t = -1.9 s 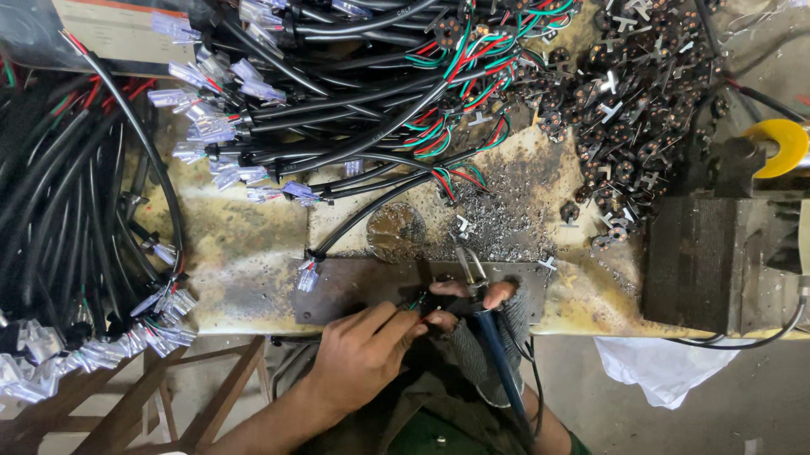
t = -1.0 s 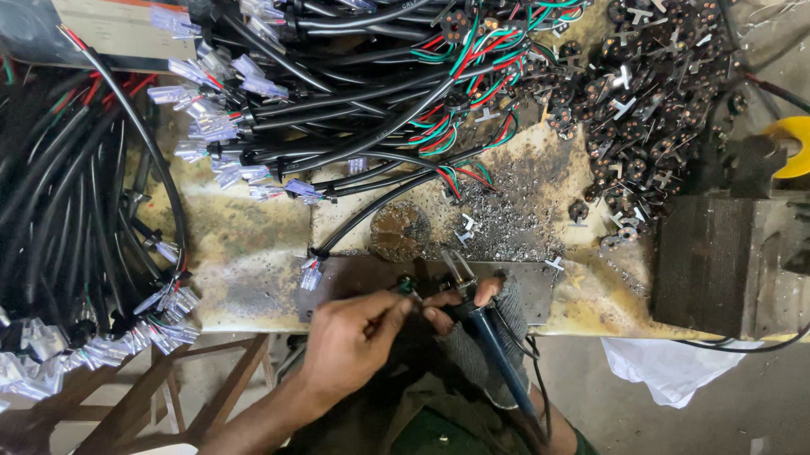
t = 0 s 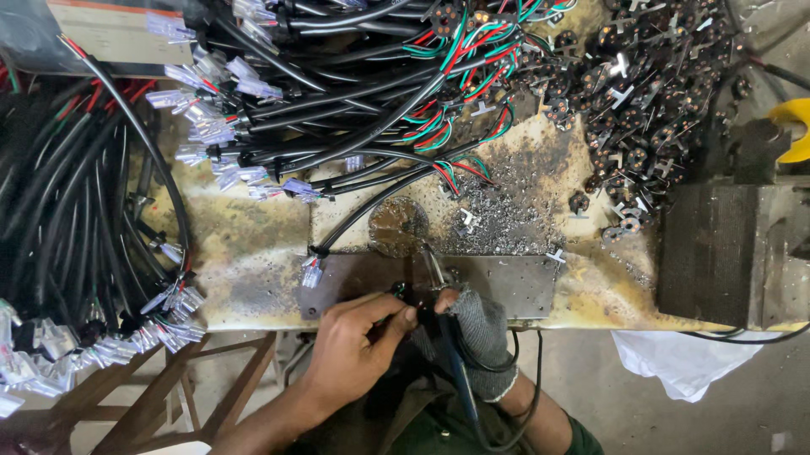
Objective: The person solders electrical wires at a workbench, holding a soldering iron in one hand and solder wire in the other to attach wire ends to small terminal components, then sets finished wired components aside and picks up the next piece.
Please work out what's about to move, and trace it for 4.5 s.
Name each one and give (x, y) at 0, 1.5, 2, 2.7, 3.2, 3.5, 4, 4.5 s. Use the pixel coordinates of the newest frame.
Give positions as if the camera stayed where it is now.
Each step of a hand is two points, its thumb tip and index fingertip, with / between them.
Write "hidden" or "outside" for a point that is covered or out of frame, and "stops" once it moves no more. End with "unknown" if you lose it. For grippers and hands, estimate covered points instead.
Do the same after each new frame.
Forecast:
soldering iron with blue handle: (449, 331) (500, 362) (495, 370) (490, 368) (502, 365) (501, 366) (493, 373) (487, 375)
left hand: (410, 311)/(403, 315) (408, 306)/(396, 302) stops
right hand: (447, 303)/(441, 309) (470, 322)/(475, 322) (469, 328)/(473, 327) (452, 337)/(472, 326) (464, 333)/(477, 329) (462, 335)/(470, 328) (463, 336)/(472, 333) (456, 338)/(469, 329)

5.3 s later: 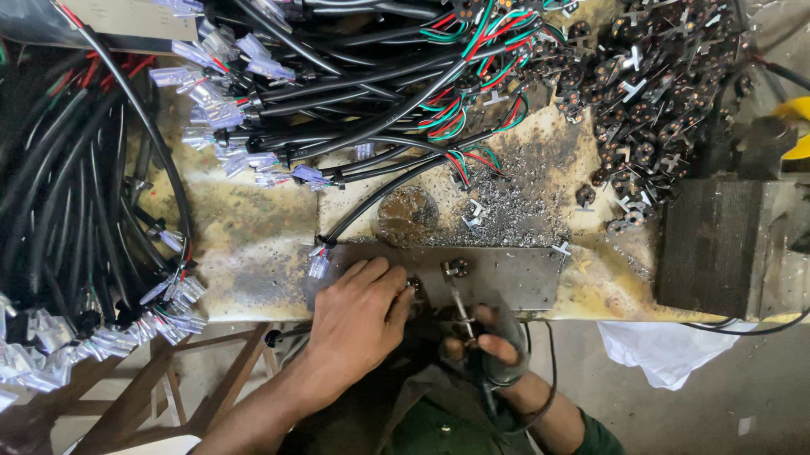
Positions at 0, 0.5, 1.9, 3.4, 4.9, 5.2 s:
soldering iron with blue handle: (478, 367) (505, 323) (489, 321) (504, 364) (507, 345) (494, 310)
small round black terminal component: (457, 268) hidden (440, 287) (457, 264) hidden hidden
left hand: (407, 292)/(396, 292) (413, 293)/(404, 288) stops
right hand: (462, 329)/(472, 315) (461, 286)/(500, 274) (446, 290)/(480, 281) (476, 333)/(483, 320) (471, 305)/(492, 291) (454, 281)/(482, 267)

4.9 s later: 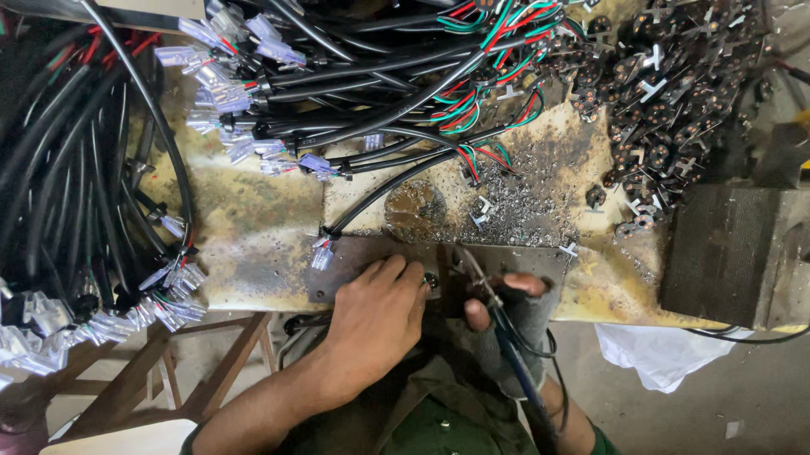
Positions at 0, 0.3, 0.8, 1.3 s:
soldering iron with blue handle: (509, 344) (497, 308) (499, 318) (492, 322)
left hand: (423, 292)/(414, 283) (422, 292)/(413, 283) (423, 293)/(414, 284) (413, 306)/(412, 291)
right hand: (474, 302)/(496, 289) (458, 277)/(487, 264) (448, 284)/(489, 275) (448, 288)/(464, 286)

